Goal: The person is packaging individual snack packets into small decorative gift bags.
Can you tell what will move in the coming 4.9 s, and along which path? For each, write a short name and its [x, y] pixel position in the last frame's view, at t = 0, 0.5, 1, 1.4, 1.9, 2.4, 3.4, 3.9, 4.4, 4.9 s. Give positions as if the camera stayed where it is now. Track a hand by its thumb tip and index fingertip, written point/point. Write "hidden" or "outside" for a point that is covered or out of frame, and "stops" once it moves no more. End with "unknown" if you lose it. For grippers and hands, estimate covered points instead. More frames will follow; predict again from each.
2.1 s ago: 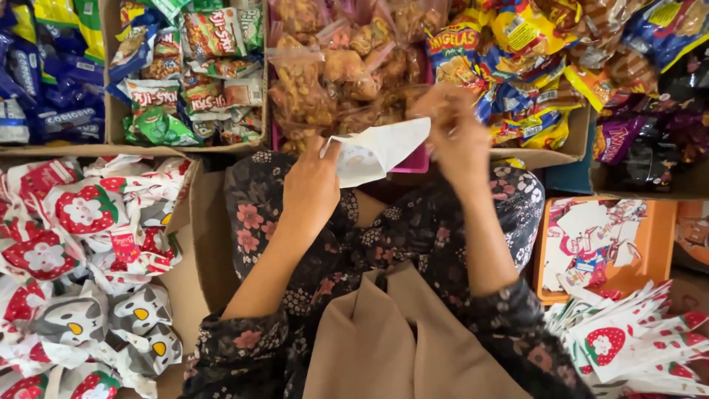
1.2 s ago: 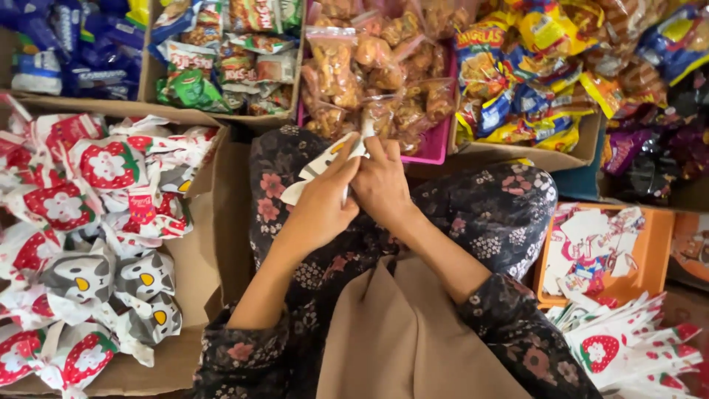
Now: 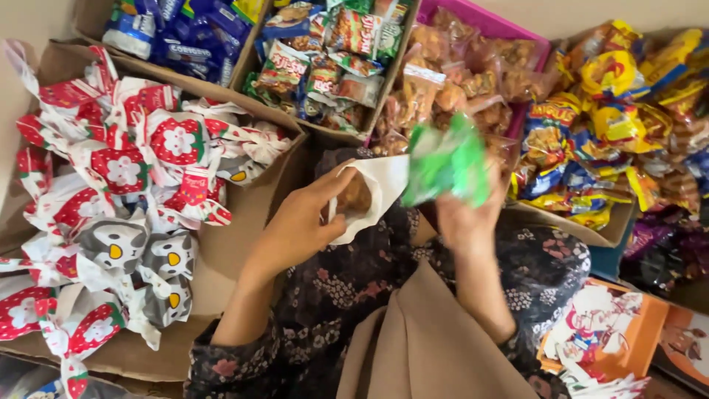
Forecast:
white and grey penguin gift bag: [368, 194] [377, 187] [356, 179] [368, 178] [396, 187] [335, 177] outside [352, 123] [488, 226] [587, 311]
green snack packet: [445, 163] [361, 199] [352, 183] [351, 187] hidden hidden hidden hidden hidden hidden
blue wrapped snack bar: hidden hidden hidden hidden hidden hidden hidden [358, 81] [527, 227] [604, 339]
left hand: [338, 217]/[354, 162] [351, 218]/[361, 167] [360, 197]/[354, 156] [356, 192]/[348, 158] [373, 193]/[362, 170] [311, 200]/[338, 161] [193, 56]/[180, 37] [341, 108]/[329, 80] [449, 206]/[466, 195] [595, 325]/[591, 318]
right hand: [436, 182]/[468, 173] [373, 201]/[365, 201] [368, 200]/[378, 170] [394, 171]/[430, 145] [423, 191]/[455, 148] [349, 178]/[342, 175] outside [365, 81]/[361, 69] [534, 230]/[529, 208] [602, 348]/[607, 331]

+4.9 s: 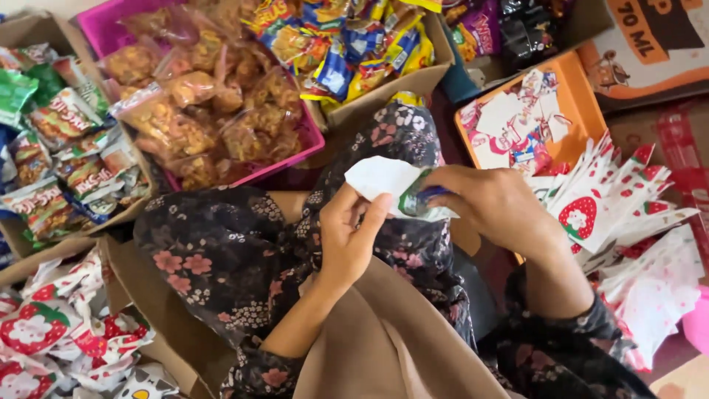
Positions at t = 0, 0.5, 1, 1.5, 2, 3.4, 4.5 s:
white and grey penguin gift bag: [393, 186] [416, 211] [415, 216] [455, 217] [453, 240] [459, 201] [322, 208]
left hand: [396, 197]/[396, 191] [433, 222]/[427, 224] [435, 227]/[431, 227] [478, 258]/[455, 183] [446, 239]/[437, 226] [470, 185]/[461, 151] [323, 201]/[309, 191]
right hand: [432, 204]/[429, 185] [413, 193]/[412, 188] [414, 202]/[422, 203] [443, 202]/[436, 191] [462, 181]/[452, 161] [492, 158]/[491, 156] [339, 194]/[327, 164]

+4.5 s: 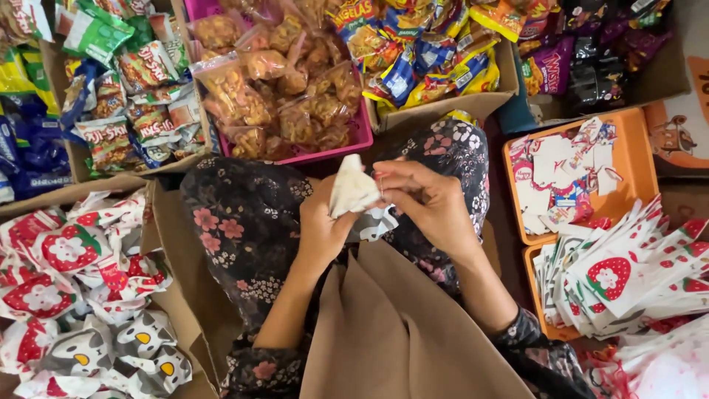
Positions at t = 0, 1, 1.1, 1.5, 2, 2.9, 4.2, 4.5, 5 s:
white and grey penguin gift bag: [363, 205] [360, 216] [352, 214] [352, 208] [343, 222] [351, 213] [385, 204] [234, 230] outside
left hand: [366, 198]/[354, 185] [350, 190]/[355, 197] [343, 193]/[346, 197] [343, 189]/[355, 202] [331, 197]/[340, 210] [343, 204]/[343, 186] [388, 229]/[371, 186] [243, 251]/[219, 221] outside
right hand: [383, 195]/[377, 163] [373, 180]/[365, 170] [364, 192]/[353, 181] [371, 167]/[371, 170] [356, 190]/[353, 185] [358, 187]/[343, 184] [446, 134]/[449, 122] [463, 117]/[466, 117] [459, 116]/[454, 125]

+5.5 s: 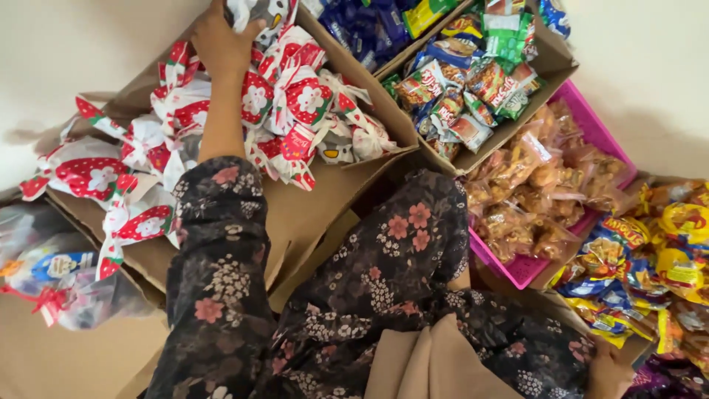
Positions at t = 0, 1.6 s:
left hand: [261, 23]/[228, 5] [438, 171]/[447, 148]
right hand: [602, 338]/[590, 338] outside

